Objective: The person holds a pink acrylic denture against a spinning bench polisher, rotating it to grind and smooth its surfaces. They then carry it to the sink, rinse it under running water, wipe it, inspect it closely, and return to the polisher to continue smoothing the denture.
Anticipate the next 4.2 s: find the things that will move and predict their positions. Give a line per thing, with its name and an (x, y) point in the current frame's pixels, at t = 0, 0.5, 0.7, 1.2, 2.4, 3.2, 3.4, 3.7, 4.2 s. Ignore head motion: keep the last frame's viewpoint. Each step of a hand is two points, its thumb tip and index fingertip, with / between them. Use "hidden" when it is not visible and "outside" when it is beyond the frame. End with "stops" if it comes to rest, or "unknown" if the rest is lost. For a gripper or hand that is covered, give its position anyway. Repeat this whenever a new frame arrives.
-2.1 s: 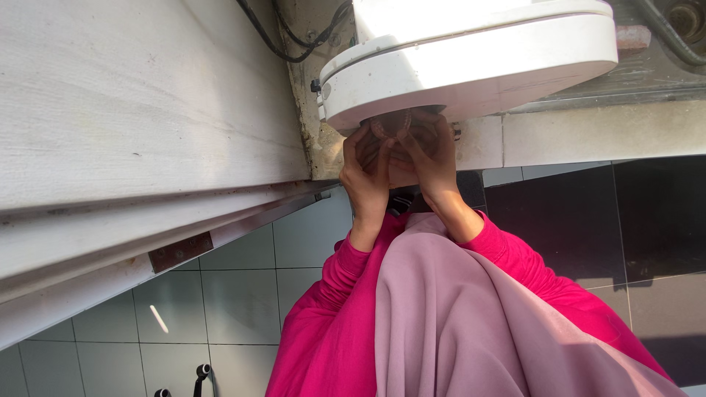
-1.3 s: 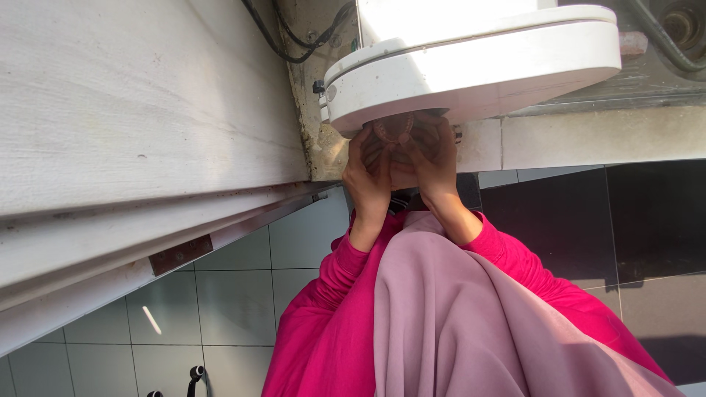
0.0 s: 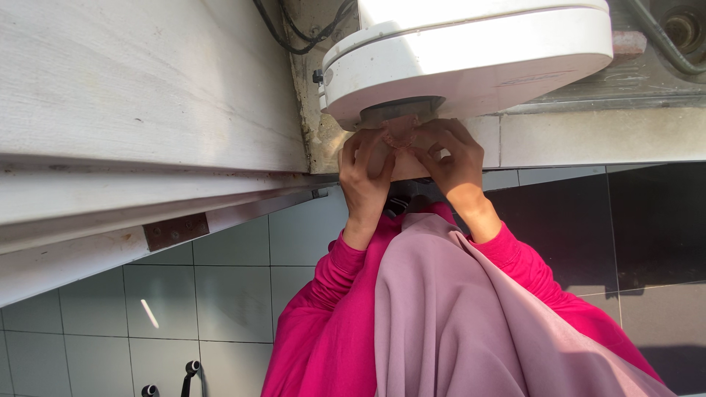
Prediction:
pink denture model: (399, 128) (427, 84) (411, 49) (412, 11) (431, 179) (459, 221) (459, 221) (459, 239) (445, 263)
left hand: (391, 155)/(382, 133) (414, 109)/(414, 93) (398, 76)/(397, 60) (400, 35)/(399, 18) (427, 198)/(407, 175) (447, 232)/(443, 215) (442, 230)/(439, 211) (438, 237)/(438, 220) (426, 262)/(425, 247)
right hand: (413, 148)/(418, 127) (442, 102)/(441, 91) (427, 69)/(427, 54) (426, 24)/(427, 11) (454, 194)/(450, 190) (468, 233)/(472, 202) (480, 230)/(478, 208) (479, 236)/(483, 225) (466, 259)/(467, 249)

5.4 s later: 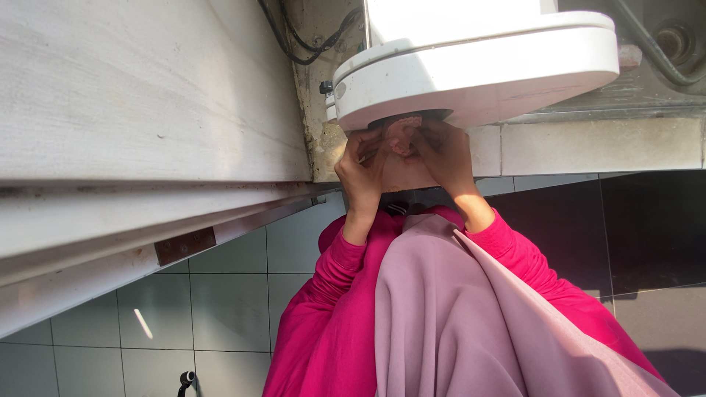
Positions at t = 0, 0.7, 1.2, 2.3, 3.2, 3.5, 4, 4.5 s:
pink denture model: (403, 136) (380, 22) (384, 31) (399, 14) (397, 12) stops
left hand: (392, 141)/(378, 134) (370, 18)/(357, 13) (386, 40)/(365, 18) (399, 25)/(380, 4) (397, 20)/outside (396, 22)/(381, 1) (386, 25)/(372, 5) (384, 24)/(374, 8)
right hand: (410, 131)/(406, 126) (387, 15)/(385, 19) (394, 32)/(394, 39) (403, 10)/(400, 29) (402, 8)/(401, 29) (401, 8)/(400, 26) (404, 5)/(392, 15) (405, 1)/(393, 12)

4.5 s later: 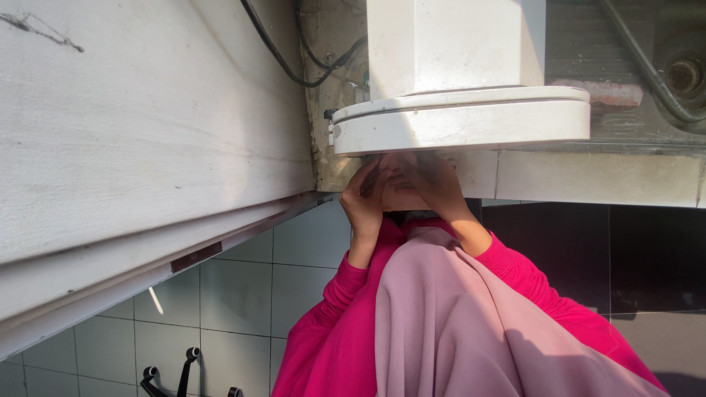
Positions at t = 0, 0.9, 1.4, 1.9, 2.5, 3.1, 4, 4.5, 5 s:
right hand: (406, 162)/(395, 164) (402, 160)/(402, 160) (401, 159)/(402, 172) (397, 161)/(399, 181) (391, 158)/(396, 167) (395, 153)/(401, 170) (397, 152)/(397, 159) stops

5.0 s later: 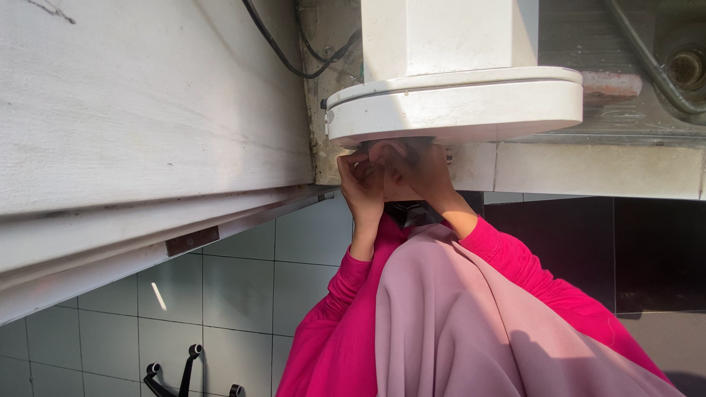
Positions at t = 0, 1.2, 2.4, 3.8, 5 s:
pink denture model: (385, 152) (389, 151) (390, 151) (391, 156) (403, 141)
left hand: (381, 161)/(366, 157) (383, 149)/(372, 146) (380, 147)/(373, 144) (378, 157)/(371, 145) (392, 146)/(387, 130)
right hand: (390, 151)/(391, 150) (396, 153)/(405, 160) (394, 150)/(394, 159) (399, 163)/(402, 145) (414, 145)/(413, 129)

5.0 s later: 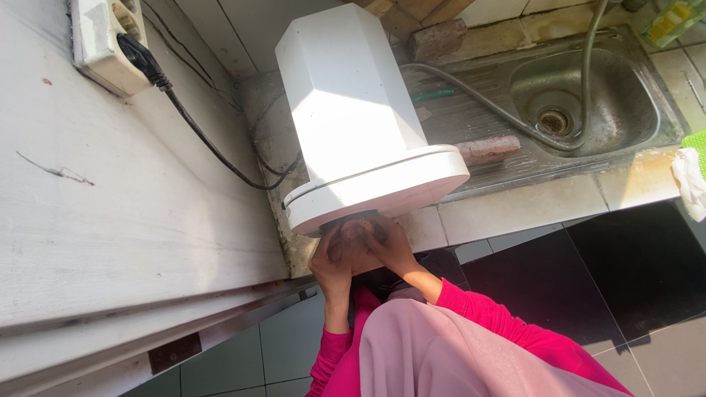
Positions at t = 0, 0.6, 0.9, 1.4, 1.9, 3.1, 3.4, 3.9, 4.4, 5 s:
pink denture model: (354, 230) (357, 221) (354, 218) (350, 219) (350, 220) (355, 228) (365, 227) (421, 226) (498, 237) (550, 248)
left hand: (346, 237)/(338, 225) (348, 229)/(340, 220) (347, 227)/(337, 217) (347, 228)/(337, 218) (346, 229)/(338, 220) (345, 232)/(345, 224) (357, 237)/(355, 224) (409, 240)/(402, 221) (482, 243)/(491, 225) (533, 244)/(547, 228)
right hand: (365, 232)/(360, 219) (364, 220)/(366, 208) (362, 215)/(364, 208) (360, 213)/(362, 214) (360, 211)/(359, 213) (365, 224)/(363, 224) (379, 227)/(372, 221) (426, 222)/(420, 211) (493, 235)/(496, 219) (547, 254)/(564, 238)

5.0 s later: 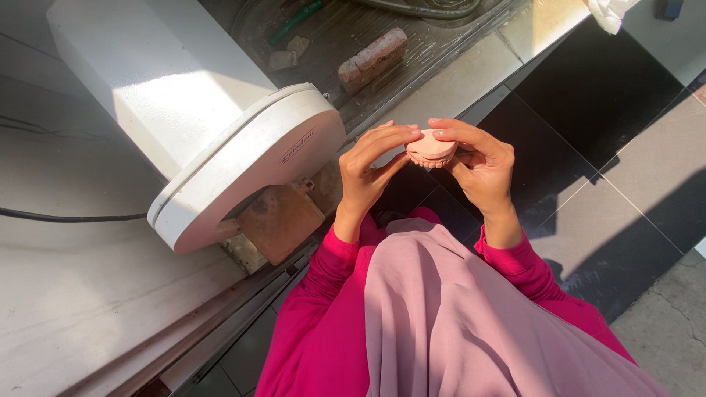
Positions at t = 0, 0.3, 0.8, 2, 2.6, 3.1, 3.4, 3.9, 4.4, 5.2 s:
pink denture model: (431, 149) (434, 145) (436, 144) (398, 154) (268, 191) (243, 191) (240, 188) (235, 183) (236, 180) (247, 184)
left hand: (414, 152)/(414, 130) (416, 149)/(412, 124) (416, 153)/(390, 111) (380, 165)/(364, 154) (260, 206)/(246, 206) (239, 206)/(228, 205) (237, 202)/(225, 201) (233, 196)/(224, 198) (233, 193)/(225, 194) (243, 194)/(234, 195)
right hand: (435, 154)/(441, 131) (442, 153)/(461, 128) (444, 150)/(477, 121) (405, 158)/(442, 121) (283, 186)/(279, 176) (260, 188)/(257, 182) (252, 181)/(246, 175) (246, 176)/(241, 170) (245, 174)/(240, 168) (255, 177)/(252, 172)

